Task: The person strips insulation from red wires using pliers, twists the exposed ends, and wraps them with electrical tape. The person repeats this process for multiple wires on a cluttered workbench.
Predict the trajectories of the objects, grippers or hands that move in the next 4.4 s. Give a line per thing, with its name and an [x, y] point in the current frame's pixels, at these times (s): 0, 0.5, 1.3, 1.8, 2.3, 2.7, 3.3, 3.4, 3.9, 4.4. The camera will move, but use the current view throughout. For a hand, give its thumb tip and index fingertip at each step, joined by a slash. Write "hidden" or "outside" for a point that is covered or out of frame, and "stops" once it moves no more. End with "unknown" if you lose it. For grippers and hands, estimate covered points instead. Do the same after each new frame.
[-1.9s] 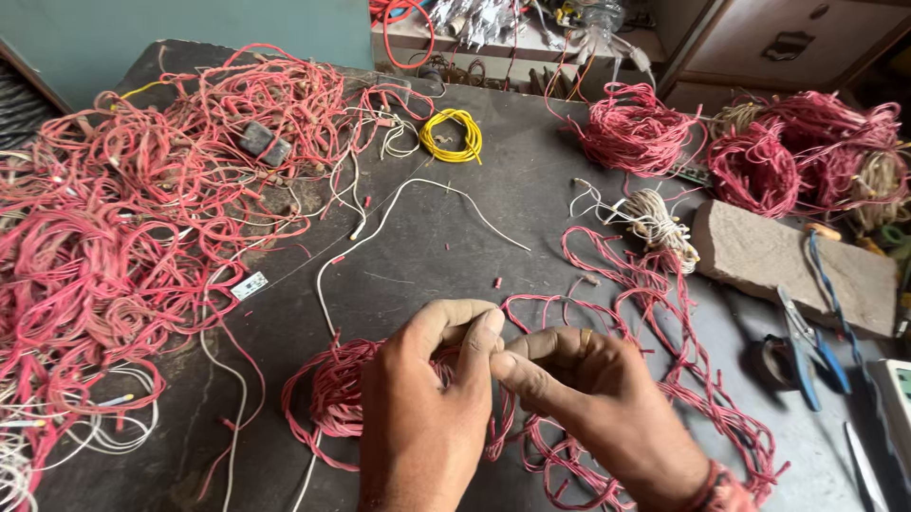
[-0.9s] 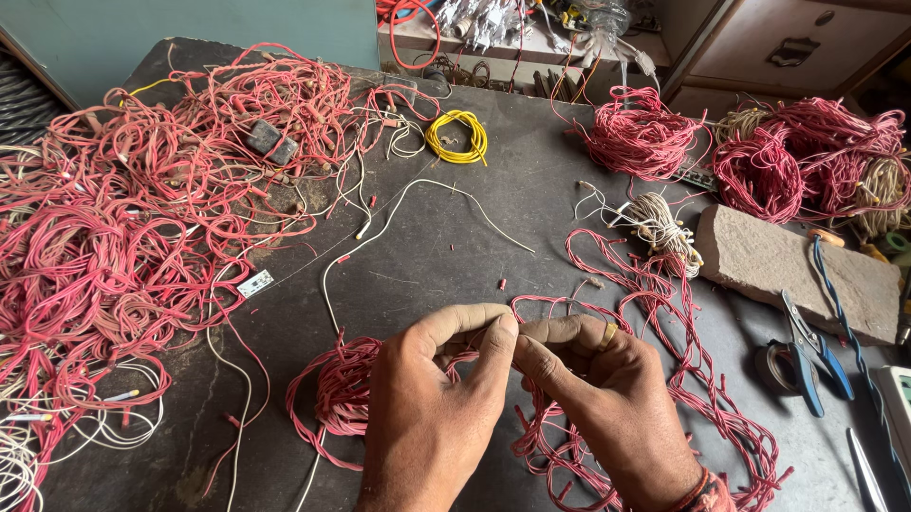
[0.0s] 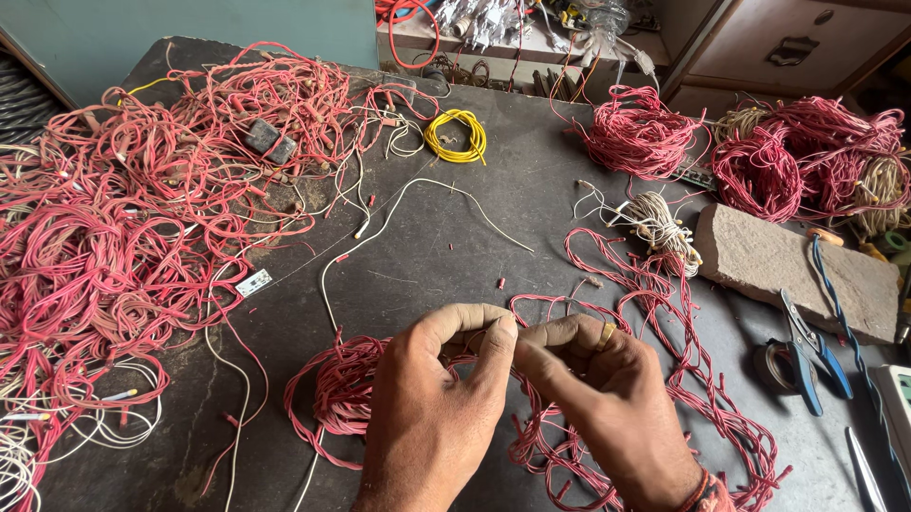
left hand: [509, 320]/[506, 317] [509, 343]/[499, 335] [512, 353]/[511, 333] [495, 344]/[500, 325] [508, 353]/[511, 331] [505, 346]/[506, 327] [519, 360]/[517, 335] [517, 368]/[517, 343] [504, 348]/[504, 323] [516, 357]/[521, 340]
right hand: [527, 355]/[516, 352] [529, 352]/[527, 334] [548, 343]/[534, 364] [541, 358]/[532, 321] [540, 352]/[545, 342] [569, 320]/[567, 359] [544, 353]/[543, 345] [551, 346]/[528, 368] [539, 366]/[540, 323] [542, 349]/[544, 380]

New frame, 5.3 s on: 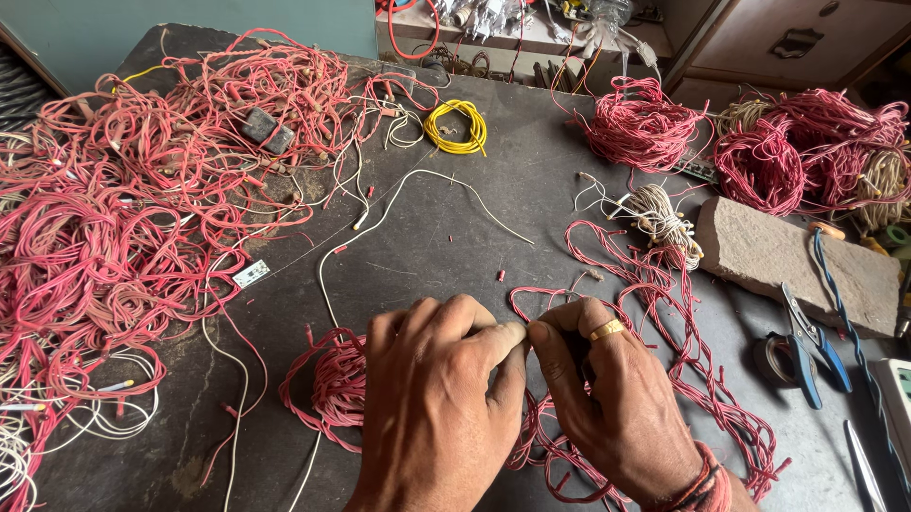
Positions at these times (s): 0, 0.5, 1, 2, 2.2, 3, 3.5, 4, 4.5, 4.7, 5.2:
loose twisted red wire: [662, 334] [658, 330] [662, 306] [661, 305] [659, 306] [662, 310] [661, 309] [598, 415] [640, 380] [634, 378] [643, 336]
black electrical tape roll: [777, 358] [777, 358] [777, 358] [777, 358] [777, 358] [777, 358] [777, 358] [777, 358] [767, 363] [763, 361] [511, 407]
left hand: [521, 348]/[516, 330] [501, 317]/[490, 305] [508, 318]/[509, 314] [513, 334]/[513, 337] [513, 342]/[509, 327] [516, 342]/[515, 332] [516, 343]/[507, 335] [510, 360]/[510, 358] [512, 357]/[516, 366] [512, 352]/[517, 346] [488, 314]/[490, 310]
right hand: [539, 347]/[550, 334] [537, 349]/[512, 342] [533, 348]/[521, 314] [537, 358]/[530, 336] [547, 351]/[532, 332] [542, 355]/[535, 328] [544, 356]/[532, 325] [575, 362]/[565, 321] [762, 368]/[793, 366] [760, 369]/[782, 358] [537, 430]/[530, 417]

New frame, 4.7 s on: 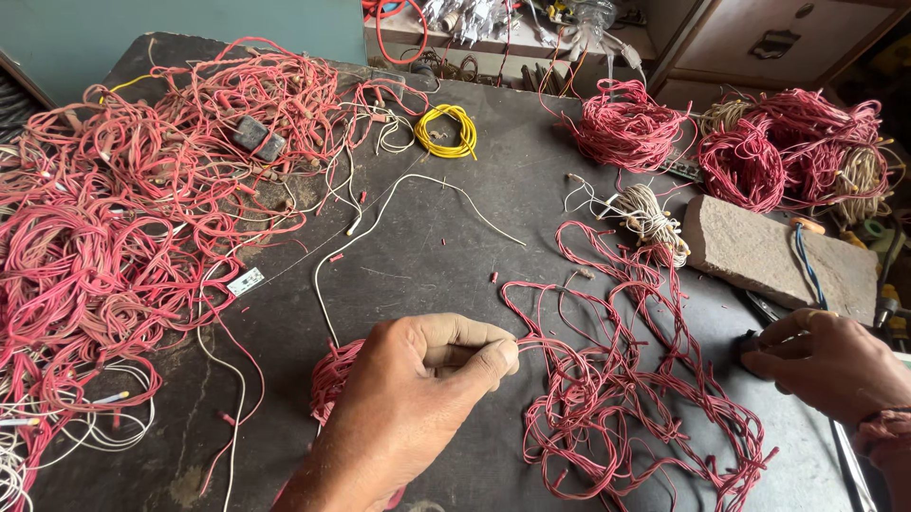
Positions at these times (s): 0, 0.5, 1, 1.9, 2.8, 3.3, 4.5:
loose twisted red wire: [626, 374] [634, 333] [641, 334] [638, 341] [658, 316] [651, 322] [613, 296]
black electrical tape roll: [752, 354] [507, 406] [513, 342] [494, 354] [522, 306] [514, 296] [522, 358]
left hand: [507, 352]/[512, 347] [483, 315]/[485, 311] [503, 335]/[492, 314] [469, 331]/[466, 320] [508, 346]/[502, 344] [504, 341]/[499, 332] [522, 339]/[522, 318]
right hand: [749, 363]/[769, 350] [533, 428]/[527, 416] [520, 363]/[503, 342] [513, 384]/[494, 355] [566, 330]/[545, 274] [540, 356]/[540, 326] [561, 343]/[553, 332]

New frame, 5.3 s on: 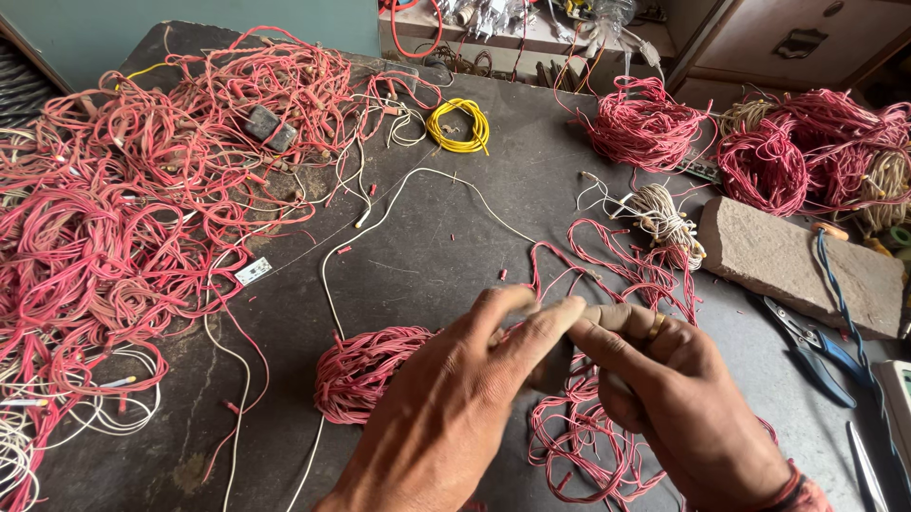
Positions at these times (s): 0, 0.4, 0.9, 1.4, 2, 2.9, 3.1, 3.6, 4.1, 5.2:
loose twisted red wire: [598, 412] [595, 419] [592, 431] [587, 434] [589, 430] [578, 418] [575, 419] [580, 423] [576, 423] [601, 419]
black electrical tape roll: [549, 367] [552, 362] [555, 356] [517, 318] [521, 299] [526, 317] [528, 324] [526, 320] [522, 313] [548, 351]
left hand: [502, 369]/[562, 295] [513, 381]/[578, 324] [547, 342]/[541, 320] [514, 314]/[519, 314] [511, 299]/[490, 314] [531, 340]/[519, 331] [532, 348]/[524, 337] [534, 353]/[525, 341] [539, 347]/[523, 328] [564, 388]/[556, 329]
right hand: [585, 327]/[572, 327] [587, 344]/[569, 348] [600, 333]/[571, 340] [570, 355]/[558, 350] [566, 353]/[558, 341] [568, 354]/[565, 325] [563, 358]/[562, 331] [558, 359]/[555, 340] [563, 362]/[553, 324] [590, 338]/[568, 331]

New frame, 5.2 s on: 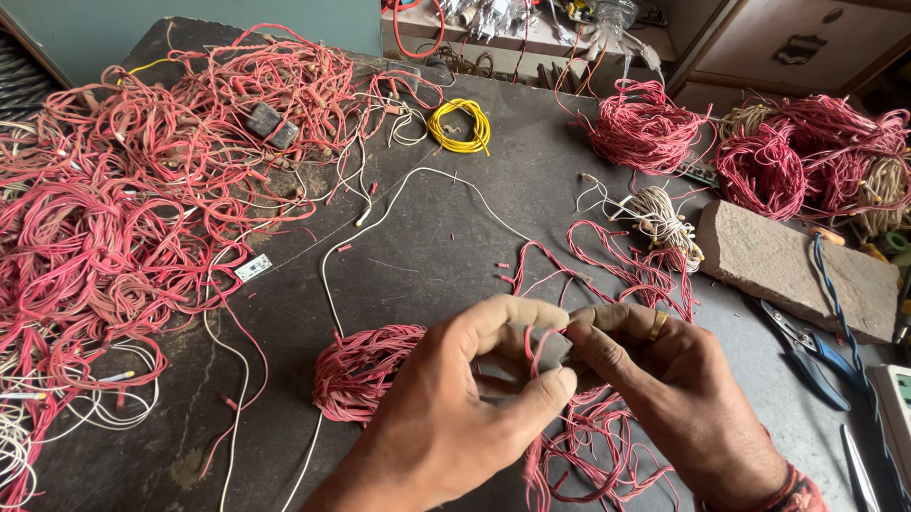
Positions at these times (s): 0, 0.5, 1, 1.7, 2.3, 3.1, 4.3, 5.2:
coiled red wire bundle: [363, 371] [362, 370] [354, 373] [352, 374] [348, 376] [349, 374] [339, 370] [341, 373]
loose twisted red wire: [598, 420] [594, 426] [588, 435] [650, 314] [649, 308] [687, 345] [658, 350] [652, 346]
black electrical tape roll: [547, 351] [549, 375] [553, 377] [508, 316] [516, 301] [483, 298] [526, 350] [514, 346]
left hand: [562, 388]/[555, 329] [513, 403]/[560, 336] [525, 363]/[539, 330] [501, 325]/[509, 323] [510, 312]/[482, 279] [505, 324]/[508, 303] [500, 332]/[491, 340] [490, 322]/[477, 324]
right hand: [588, 339]/[567, 332] [591, 339]/[563, 338] [578, 361]/[553, 369] [547, 363]/[534, 346] [559, 351]/[556, 335] [542, 358]/[563, 330] [520, 377]/[523, 351] [532, 364]/[521, 368]

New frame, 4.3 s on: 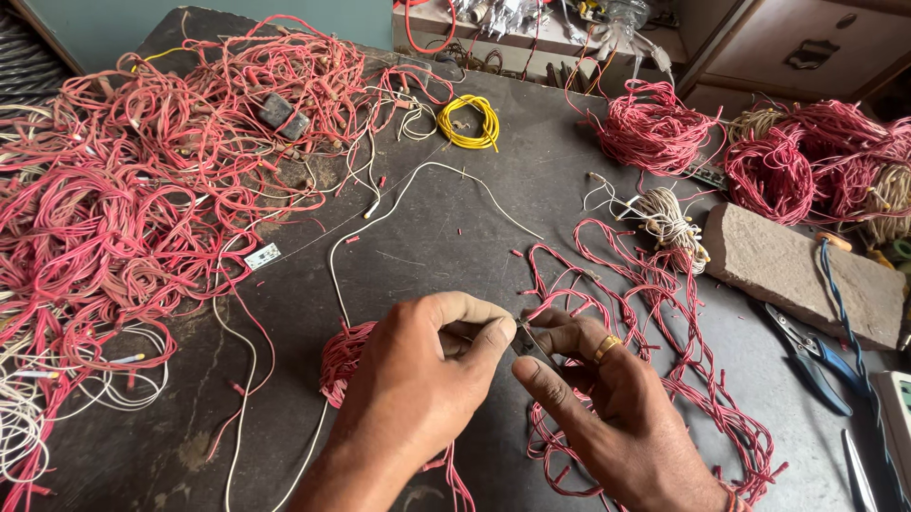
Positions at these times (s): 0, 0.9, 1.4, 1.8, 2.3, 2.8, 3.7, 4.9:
coiled red wire bundle: [344, 360] [347, 363] [360, 362] [349, 363] [359, 360] [349, 363] [365, 363] [353, 364]
loose twisted red wire: [662, 348] [656, 344] [647, 306] [660, 329] [669, 345] [666, 349] [653, 300] [667, 350]
black electrical tape roll: [530, 346] [518, 341] [562, 320] [527, 276] [523, 303] [522, 329] [582, 302] [532, 322]
left hand: [505, 327]/[496, 335] [495, 317]/[483, 319] [513, 356]/[519, 339] [526, 323]/[529, 325] [533, 326]/[550, 361] [508, 312]/[499, 307] [502, 342]/[523, 327] [532, 323]/[514, 301]
right hand: [524, 373]/[527, 347] [536, 360]/[525, 364] [624, 317]/[567, 315] [564, 338]/[537, 347] [543, 357]/[532, 330] [527, 355]/[516, 342] [625, 304]/[589, 307] [528, 358]/[529, 346]

